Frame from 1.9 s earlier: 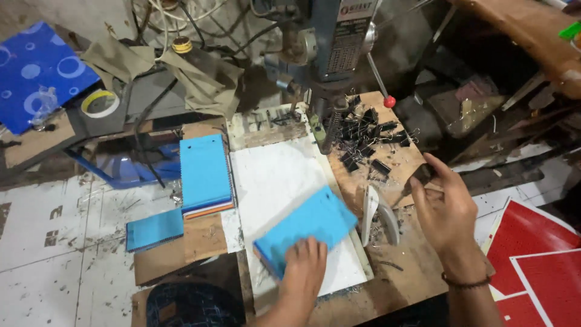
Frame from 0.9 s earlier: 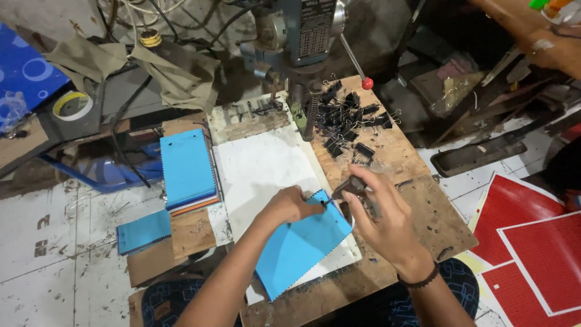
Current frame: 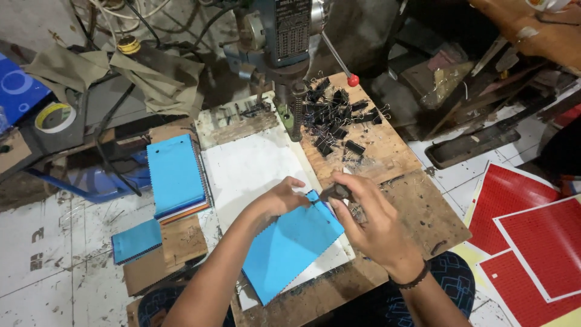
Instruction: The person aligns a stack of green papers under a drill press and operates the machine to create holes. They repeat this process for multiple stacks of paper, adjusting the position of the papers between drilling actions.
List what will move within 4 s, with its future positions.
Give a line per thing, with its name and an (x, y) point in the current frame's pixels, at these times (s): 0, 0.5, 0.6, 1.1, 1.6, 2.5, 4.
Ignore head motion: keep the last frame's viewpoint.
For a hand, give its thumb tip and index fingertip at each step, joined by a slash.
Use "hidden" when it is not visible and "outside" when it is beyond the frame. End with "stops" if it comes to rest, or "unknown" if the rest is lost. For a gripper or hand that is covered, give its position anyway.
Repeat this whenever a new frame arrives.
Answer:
clipped stack of blue and green sheets: (292, 247) (291, 248) (290, 249) (291, 247) (292, 247) (286, 242) (281, 229)
brown-handled screwdriver: (334, 193) (320, 200) (319, 205) (385, 207) stops
left hand: (312, 203)/(301, 189) (311, 205)/(303, 189) (311, 205)/(303, 190) (305, 207)/(300, 190) (309, 205)/(301, 187) (265, 255)/(247, 234) (268, 234)/(241, 230)
right hand: (335, 201)/(335, 174) (315, 206)/(309, 187) (315, 211)/(309, 193) (380, 181)/(387, 163) (298, 201)/(300, 184) (308, 210)/(297, 184) (323, 220)/(317, 207)

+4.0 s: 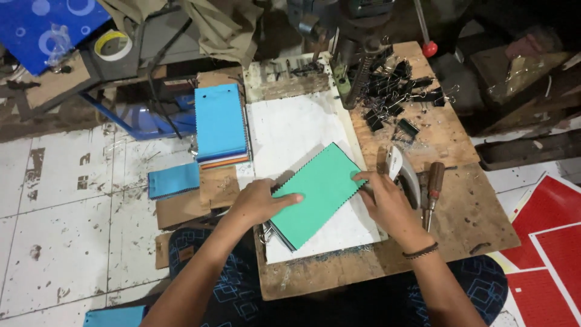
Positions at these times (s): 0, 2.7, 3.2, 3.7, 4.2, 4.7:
clipped stack of blue and green sheets: (316, 195) (317, 197) (317, 198) (314, 192) (310, 190) (309, 178)
left hand: (305, 197)/(275, 189) (301, 193)/(282, 179) (299, 194)/(281, 180) (292, 193)/(282, 176) (292, 244)/(283, 213) (276, 223)/(276, 204)

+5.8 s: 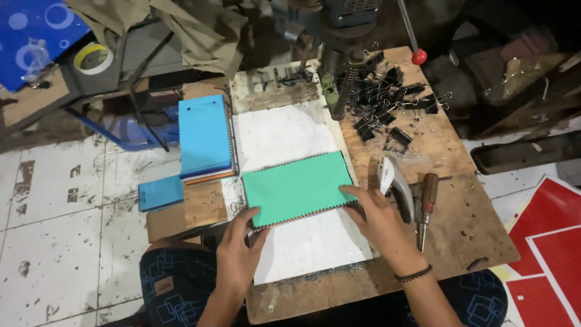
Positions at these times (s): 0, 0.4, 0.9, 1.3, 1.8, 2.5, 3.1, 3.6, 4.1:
clipped stack of blue and green sheets: (300, 189) (303, 156) (298, 126) (296, 118) stops
left hand: (268, 233)/(258, 211) (269, 194)/(260, 171) (266, 159)/(259, 135) (265, 151)/(258, 127) (266, 150)/(257, 127) (265, 152)/(256, 127) (265, 148)/(262, 126) stops
right hand: (347, 212)/(344, 188) (346, 178)/(344, 156) (339, 145)/(339, 124) (333, 136)/(342, 116) (347, 121)/(349, 114) (344, 121)/(347, 114) (337, 136)/(342, 123) stops

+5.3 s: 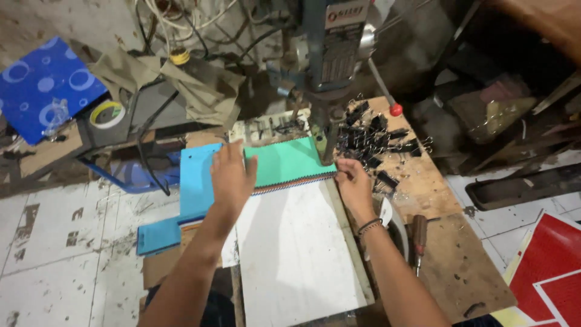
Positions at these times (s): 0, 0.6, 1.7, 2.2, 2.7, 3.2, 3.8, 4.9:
drill press feed handle with red knobs: (373, 56) (373, 56) (373, 56) (373, 56) (373, 56) (373, 56) (376, 45) (381, 7)
left hand: (258, 160)/(245, 145) (286, 184)/(292, 173) (288, 187)/(283, 165) (316, 183)/(312, 151) (296, 185)/(290, 151) stops
right hand: (339, 171)/(338, 161) (336, 142)/(334, 143) (341, 171)/(338, 162) (333, 179)/(331, 169) (335, 179)/(333, 172) (425, 7)/outside (389, 44)/(403, 74) outside

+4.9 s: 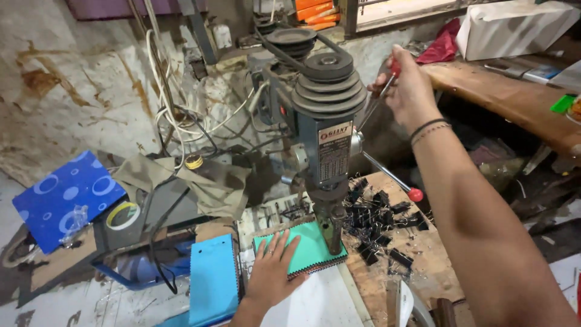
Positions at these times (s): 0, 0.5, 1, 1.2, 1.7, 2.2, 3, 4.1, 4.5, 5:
drill press feed handle with red knobs: (365, 125) (367, 130) (370, 134) (371, 135) (371, 137) (372, 139) stops
right hand: (396, 49)/(388, 63) (419, 73)/(409, 92) (432, 88)/(416, 104) (434, 94)/(419, 108) (439, 105)/(424, 118) (442, 115)/(426, 124) (445, 127)/(428, 133) (445, 132)/(428, 138) stops

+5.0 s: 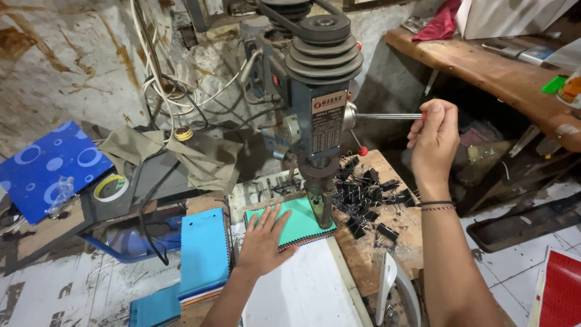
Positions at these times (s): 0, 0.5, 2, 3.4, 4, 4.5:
right hand: (438, 105)/(423, 111) (440, 108)/(424, 113) (437, 111)/(421, 116) (439, 113)/(423, 117) (441, 115)/(420, 122) (369, 122)/(410, 146)

